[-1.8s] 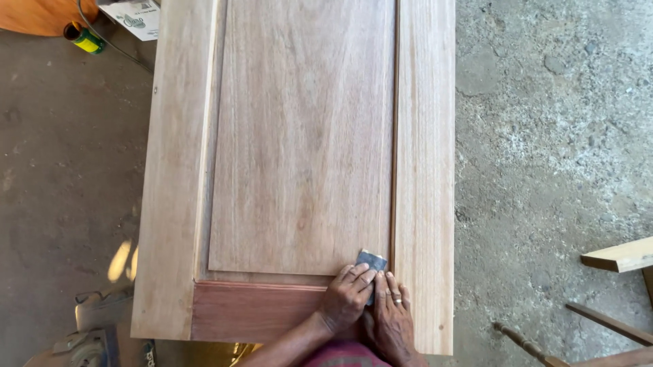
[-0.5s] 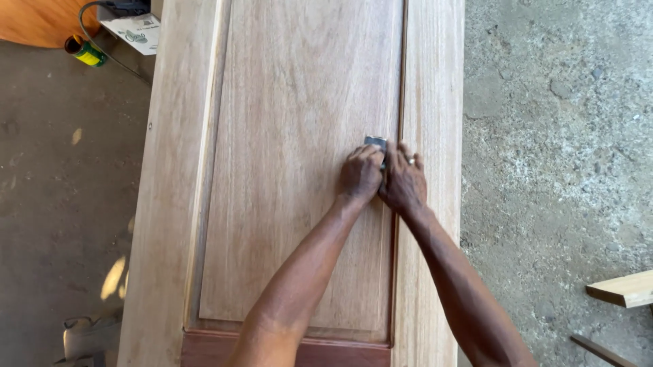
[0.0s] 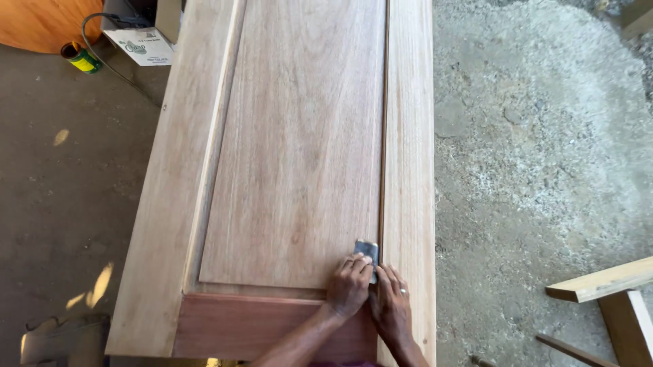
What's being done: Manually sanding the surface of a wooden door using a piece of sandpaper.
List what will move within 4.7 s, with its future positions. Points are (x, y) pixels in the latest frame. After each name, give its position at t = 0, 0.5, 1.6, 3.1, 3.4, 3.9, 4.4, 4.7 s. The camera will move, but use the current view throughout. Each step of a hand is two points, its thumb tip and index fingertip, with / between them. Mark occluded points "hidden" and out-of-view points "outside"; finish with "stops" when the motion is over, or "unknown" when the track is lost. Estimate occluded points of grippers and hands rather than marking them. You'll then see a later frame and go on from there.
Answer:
dark gray piece of sandpaper: (366, 256) (384, 274) (389, 211) (390, 228) (388, 151) (393, 223) (390, 211) (392, 196)
left hand: (368, 270)/(369, 264) (389, 288)/(385, 280) (403, 217)/(393, 201) (396, 238)/(393, 227) (389, 162)/(388, 156) (397, 236)/(394, 227) (392, 226)/(391, 215) (392, 210)/(392, 198)
right hand: (372, 291)/(380, 267) (417, 281)/(444, 268) (414, 223)/(435, 218) stops

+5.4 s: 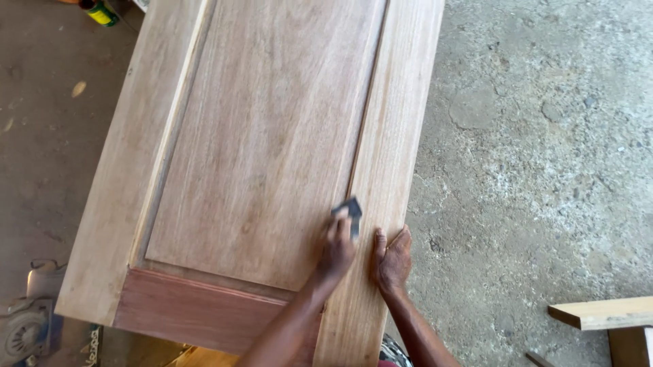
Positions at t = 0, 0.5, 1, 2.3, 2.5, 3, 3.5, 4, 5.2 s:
dark gray piece of sandpaper: (348, 214) (343, 233) (362, 147) (340, 279) (342, 272) (320, 314) (288, 303) (305, 303) (344, 302)
left hand: (347, 225)/(349, 216) (342, 250)/(342, 237) (359, 154)/(360, 148) (333, 286)/(335, 269) (332, 277)/(336, 271) (322, 323)/(326, 308) (285, 306)/(282, 307) (315, 309)/(315, 303) (345, 311)/(351, 297)
right hand: (380, 230)/(404, 227) (380, 229)/(404, 226) (379, 230)/(404, 226) (380, 270)/(403, 258) (383, 270)/(404, 258) (383, 269)/(405, 257) (384, 270)/(406, 258) (385, 268)/(408, 256) (384, 261)/(404, 249)

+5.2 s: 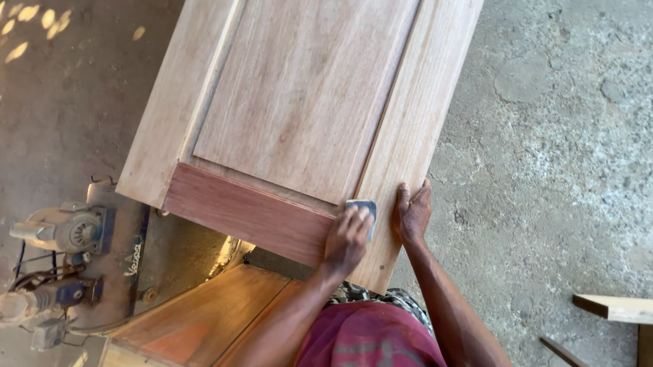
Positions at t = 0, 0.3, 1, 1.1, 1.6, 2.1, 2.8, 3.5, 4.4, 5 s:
dark gray piece of sandpaper: (361, 216) (341, 255) (340, 222) (341, 222) (347, 221) (358, 206) (357, 208) (341, 213) (343, 120) (341, 121)
left hand: (362, 225)/(368, 211) (340, 266)/(346, 255) (337, 240)/(338, 230) (340, 237)/(340, 228) (341, 236)/(344, 228) (357, 233)/(353, 218) (356, 235)/(354, 216) (325, 228)/(327, 216) (324, 138)/(331, 126) (328, 133)/(331, 129)
right hand: (404, 184)/(424, 178) (401, 185)/(424, 178) (350, 246)/(340, 220) (353, 242)/(341, 217) (362, 242)/(347, 221) (369, 221)/(350, 209) (365, 220)/(347, 206) (337, 242)/(340, 219) (334, 145)/(339, 121) (336, 145)/(340, 122)

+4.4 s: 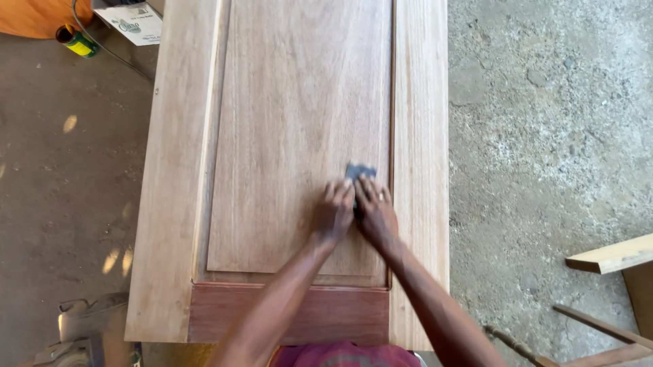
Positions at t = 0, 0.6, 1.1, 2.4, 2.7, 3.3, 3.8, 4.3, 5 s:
dark gray piece of sandpaper: (359, 178) (358, 180) (368, 224) (372, 255) (370, 195) (368, 233) (364, 233) (372, 210) (377, 183)
left hand: (345, 201)/(350, 187) (349, 196)/(351, 191) (356, 237)/(359, 232) (361, 269)/(363, 266) (365, 206)/(366, 199) (364, 236)/(365, 236) (361, 248)/(370, 236) (371, 211)/(373, 203) (375, 190)/(376, 181)
right hand: (356, 205)/(356, 180) (359, 205)/(356, 181) (368, 248)/(368, 225) (365, 290)/(373, 254) (371, 222)/(377, 190) (365, 257)/(375, 225) (371, 259)/(378, 235) (367, 224)/(379, 199) (375, 198)/(381, 176)

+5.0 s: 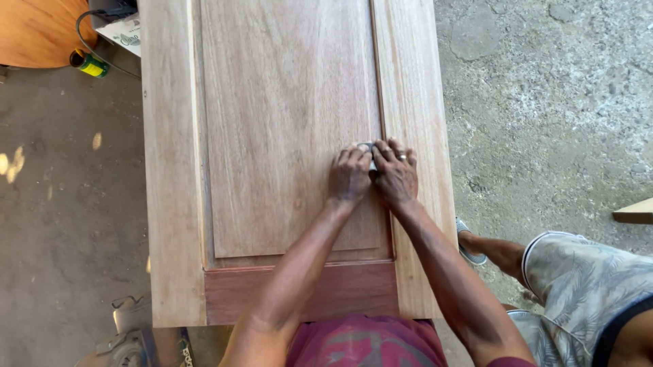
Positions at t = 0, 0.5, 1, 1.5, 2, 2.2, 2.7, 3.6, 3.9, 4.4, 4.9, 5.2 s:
dark gray piece of sandpaper: (368, 155) (370, 202) (372, 216) (370, 204) (335, 156) (332, 191) (325, 158) (333, 177) (341, 205) (338, 217) (323, 175) (333, 243)
left hand: (368, 163)/(367, 153) (369, 212)/(371, 201) (370, 221)/(374, 213) (369, 205)/(368, 194) (337, 172)/(338, 161) (331, 207)/(334, 197) (332, 176)/(331, 161) (336, 198)/(337, 181) (346, 221)/(344, 207) (341, 238)/(342, 224) (326, 196)/(325, 182) (332, 260)/(335, 244)
right hand: (369, 171)/(372, 147) (374, 217)/(378, 193) (377, 234)/(381, 209) (370, 210)/(373, 194) (347, 175)/(347, 159) (348, 212)/(339, 195) (340, 185)/(336, 161) (347, 209)/(343, 183) (353, 232)/(351, 211) (358, 248)/(349, 225) (337, 206)/(331, 181) (351, 272)/(341, 248)

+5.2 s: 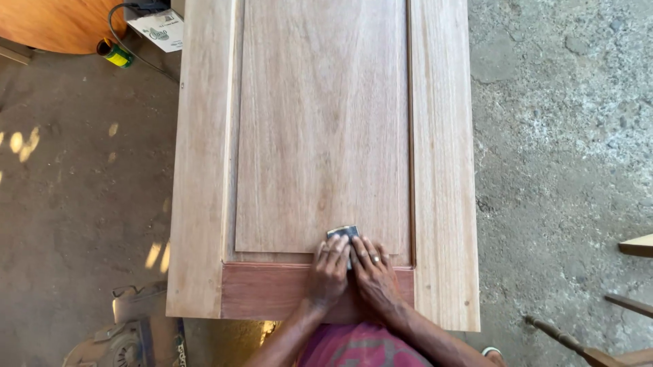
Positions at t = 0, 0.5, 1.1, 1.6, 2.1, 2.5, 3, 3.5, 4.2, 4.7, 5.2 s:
dark gray piece of sandpaper: (344, 241) (356, 232) (348, 210) (347, 234) (339, 145) (345, 205) (346, 109) (355, 155) (376, 235) (411, 224) (435, 227)
left hand: (342, 257)/(347, 241) (340, 240)/(345, 228) (338, 231)/(338, 222) (336, 251)/(335, 246) (334, 165)/(331, 156) (333, 221)/(333, 219) (341, 125)/(339, 121) (349, 170)/(346, 160) (365, 250)/(365, 243) (407, 235)/(407, 228) (432, 236)/(432, 228)
right hand: (358, 272)/(351, 246) (363, 249)/(355, 234) (351, 236)/(343, 212) (351, 257)/(339, 233) (341, 173)/(331, 150) (349, 232)/(340, 209) (350, 137)/(342, 115) (353, 181)/(349, 156) (380, 261)/(373, 237) (422, 244)/(415, 226) (443, 247)/(437, 226)

